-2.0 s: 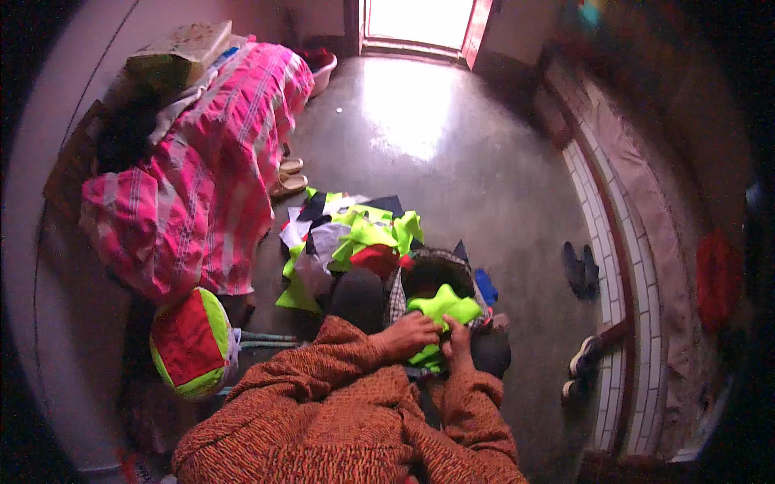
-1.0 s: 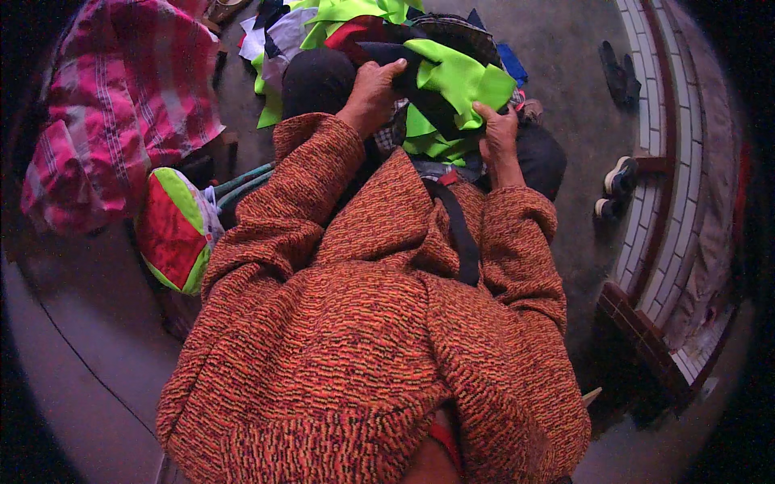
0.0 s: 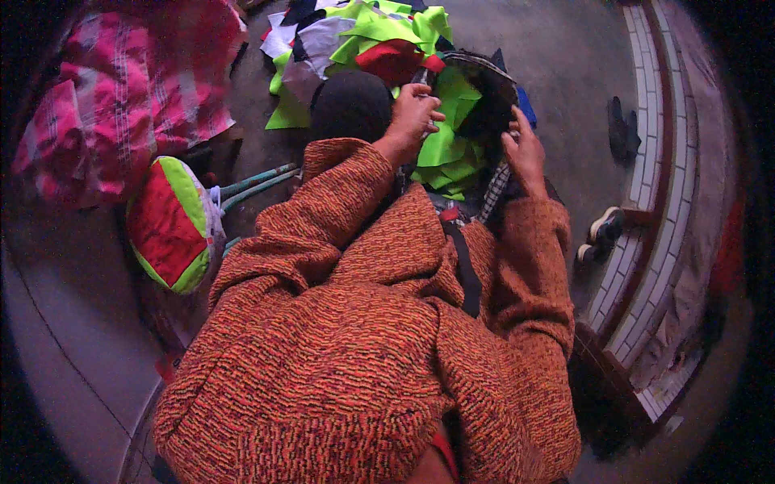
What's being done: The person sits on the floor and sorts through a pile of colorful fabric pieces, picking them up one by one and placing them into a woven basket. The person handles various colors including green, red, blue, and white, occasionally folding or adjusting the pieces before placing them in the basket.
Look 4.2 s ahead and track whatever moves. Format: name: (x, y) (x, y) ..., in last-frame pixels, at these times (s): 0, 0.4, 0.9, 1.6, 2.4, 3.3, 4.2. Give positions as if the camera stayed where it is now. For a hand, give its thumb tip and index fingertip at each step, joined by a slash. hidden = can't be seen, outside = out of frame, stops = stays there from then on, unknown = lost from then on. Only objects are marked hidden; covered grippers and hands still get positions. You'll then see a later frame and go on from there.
green, red and white fabric scraps: (387, 46) (387, 46) (387, 46) (362, 36) (538, 156) (526, 166) (518, 167)
left hand: (440, 100)/(427, 90) (446, 90)/(444, 79) (362, 34)/(341, 22) (329, 43)/(330, 33) (487, 195)/(500, 188) (487, 153)/(483, 155) (484, 141)/(482, 126)
right hand: (505, 134)/(515, 108) (522, 228)/(532, 206) (515, 240)/(520, 224) (520, 244)/(522, 229) (532, 146)/(488, 126) (536, 144)/(508, 121) (535, 147)/(511, 125)

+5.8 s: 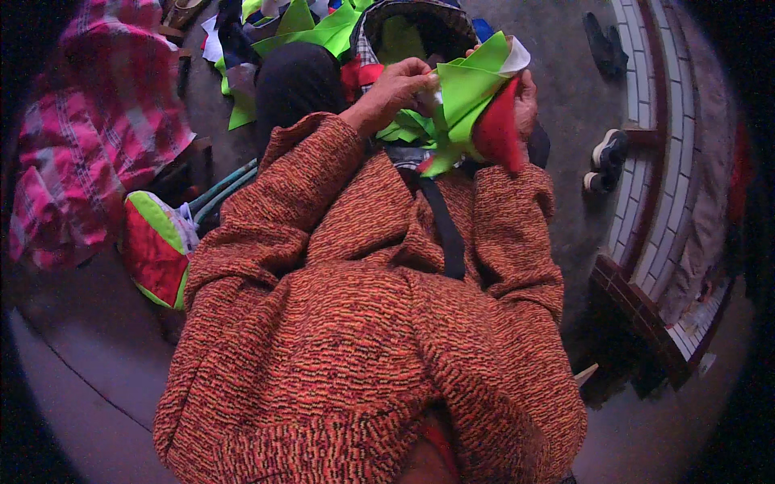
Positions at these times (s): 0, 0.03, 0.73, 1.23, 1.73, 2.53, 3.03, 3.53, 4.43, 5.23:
green, red and white fabric scraps: (477, 102) (477, 99) (436, 87) (404, 70) (404, 70) (404, 70) (404, 70) (404, 70) hidden hidden
beige, red, green and black fabric scraps: hidden hidden hidden hidden outside outside outside outside hidden (562, 93)
left hand: (438, 78)/(436, 83) (435, 75)/(434, 80) (403, 63)/(403, 55) (422, 69)/(420, 64) (383, 23)/(383, 14) (324, 38)/(302, 8) (317, 41)/(324, 26) (324, 2)/outside (412, 6)/outside (482, 100)/(494, 93)
right hand: (526, 69)/(496, 47) (527, 71)/(499, 48) (506, 70)/(486, 63) (482, 70)/(471, 66) (473, 74)/(466, 69) (487, 88)/(479, 82) (491, 98)/(482, 91) (490, 110)/(482, 103) (550, 81)/(479, 51) (527, 88)/(514, 75)

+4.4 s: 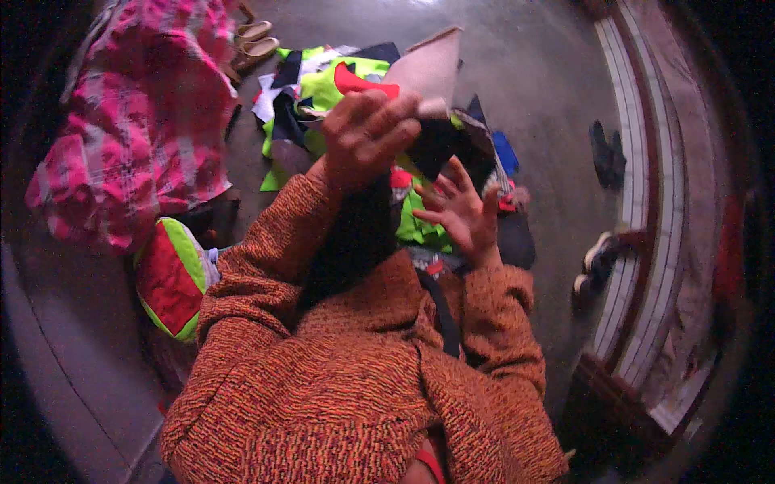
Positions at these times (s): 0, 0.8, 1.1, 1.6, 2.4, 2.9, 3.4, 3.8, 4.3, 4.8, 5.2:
beige, red, green and black fabric scraps: (418, 94) (506, 201) (494, 194) (471, 192) (458, 190) (452, 186) (467, 200) (454, 187) (409, 200) stops
left hand: (406, 131)/(407, 126) (449, 200)/(458, 194) (426, 180)/(434, 160) (438, 195)/(442, 180) (429, 155)/(430, 178) (414, 151)/(413, 156) (443, 178)/(432, 170) (430, 168)/(428, 169) (412, 155)/(403, 142) (437, 163)/(434, 151) (336, 93)/(328, 83)
right hand: (501, 184)/(451, 159) (487, 189)/(478, 177) (488, 181)/(493, 171) (479, 178)/(459, 173) (482, 179)/(484, 168) (487, 179)/(493, 172) (509, 179)/(503, 166) (477, 183)/(487, 167) (472, 183)/(473, 173) stops

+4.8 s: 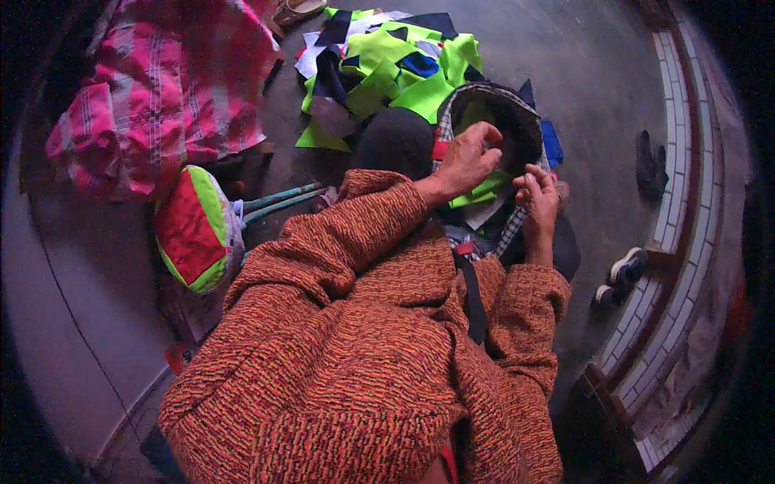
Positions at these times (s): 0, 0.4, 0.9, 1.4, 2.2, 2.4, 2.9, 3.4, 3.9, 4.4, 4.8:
green and blue fabric scraps: hidden hidden hidden (383, 122) (381, 118) (370, 81) (497, 161) (504, 202) (490, 180) (494, 151) (483, 150)
left hand: (496, 153)/(495, 140) (405, 64)/(397, 51) (369, 102)/(355, 84) (377, 124)/(377, 110) (362, 114)/(362, 106) (359, 90)/(363, 79) (490, 223)/(496, 211) (496, 225)/(510, 205) (465, 179)/(463, 165) (465, 179)/(469, 172) (464, 154)/(474, 154)
right hand: (528, 175)/(527, 165) (523, 173)/(521, 165) (509, 179)/(506, 171) (494, 183)/(491, 176) (475, 188)/(474, 179) (473, 176)/(478, 156) (501, 239)/(491, 176) (510, 229)/(500, 193) (519, 195)/(509, 178) (528, 179)/(505, 158) (492, 183)/(485, 164)

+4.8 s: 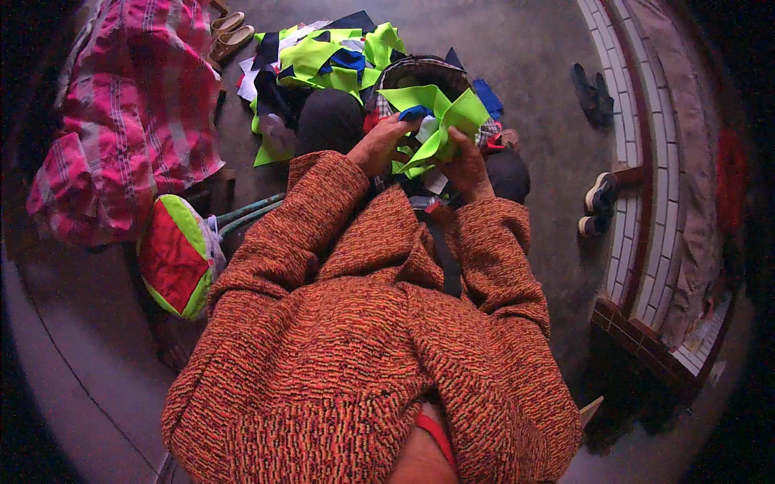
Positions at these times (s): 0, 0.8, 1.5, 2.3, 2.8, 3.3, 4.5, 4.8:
green and blue fabric scraps: (436, 121) (426, 112) (417, 133) (417, 133) (417, 133) (417, 133) (417, 133) hidden
green, blue and black fabric strips: hidden (308, 58) (308, 58) (308, 58) (308, 58) (309, 62) (287, 6) (400, 113)
left hand: (418, 120)/(427, 121) (387, 102)/(390, 100) (401, 112)/(392, 99) (397, 89)/(405, 86) (288, 93)/(276, 94) (313, 80)/(283, 80) (264, 18)/(261, 17) (365, 82)/(382, 65)
right hand: (448, 137)/(439, 126) (471, 124)/(476, 110) (487, 121)/(488, 115) (479, 125)/(479, 120) (468, 125)/(467, 122) (454, 127)/(452, 123) (442, 108)/(430, 104) (481, 113)/(449, 92)

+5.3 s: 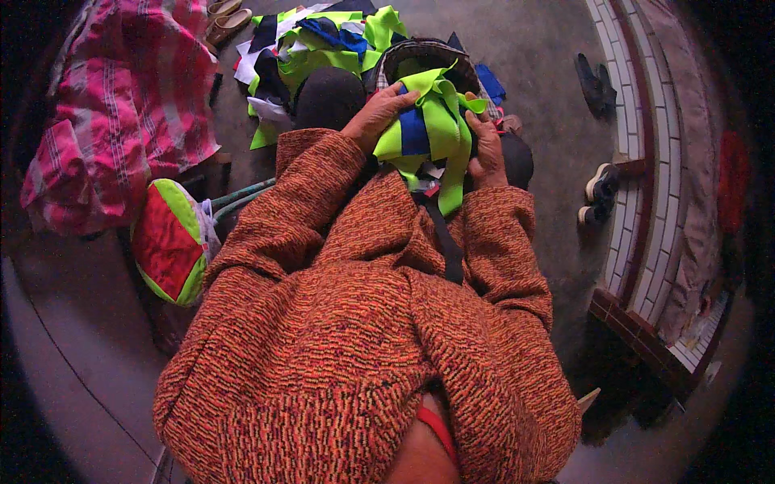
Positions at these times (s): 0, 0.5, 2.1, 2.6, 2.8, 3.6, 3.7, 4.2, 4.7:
green, blue and black fabric strips: (431, 126) (445, 124) (428, 111) (425, 105) (399, 84) (425, 132) stops
left hand: (420, 91)/(428, 88) (419, 89)/(425, 90) (407, 87)/(412, 91) (416, 90)/(422, 87) (390, 68)/(393, 65) (412, 112)/(413, 109) (410, 112)/(412, 110) (422, 96)/(426, 91) (314, 51)/(308, 28)
right hand: (470, 110)/(467, 94) (487, 112)/(481, 101) (484, 121)/(491, 105) (488, 121)/(494, 106) (494, 119)/(499, 106) (478, 115)/(477, 107) (477, 113)/(476, 106) (467, 113)/(467, 108) (453, 117)/(451, 113)

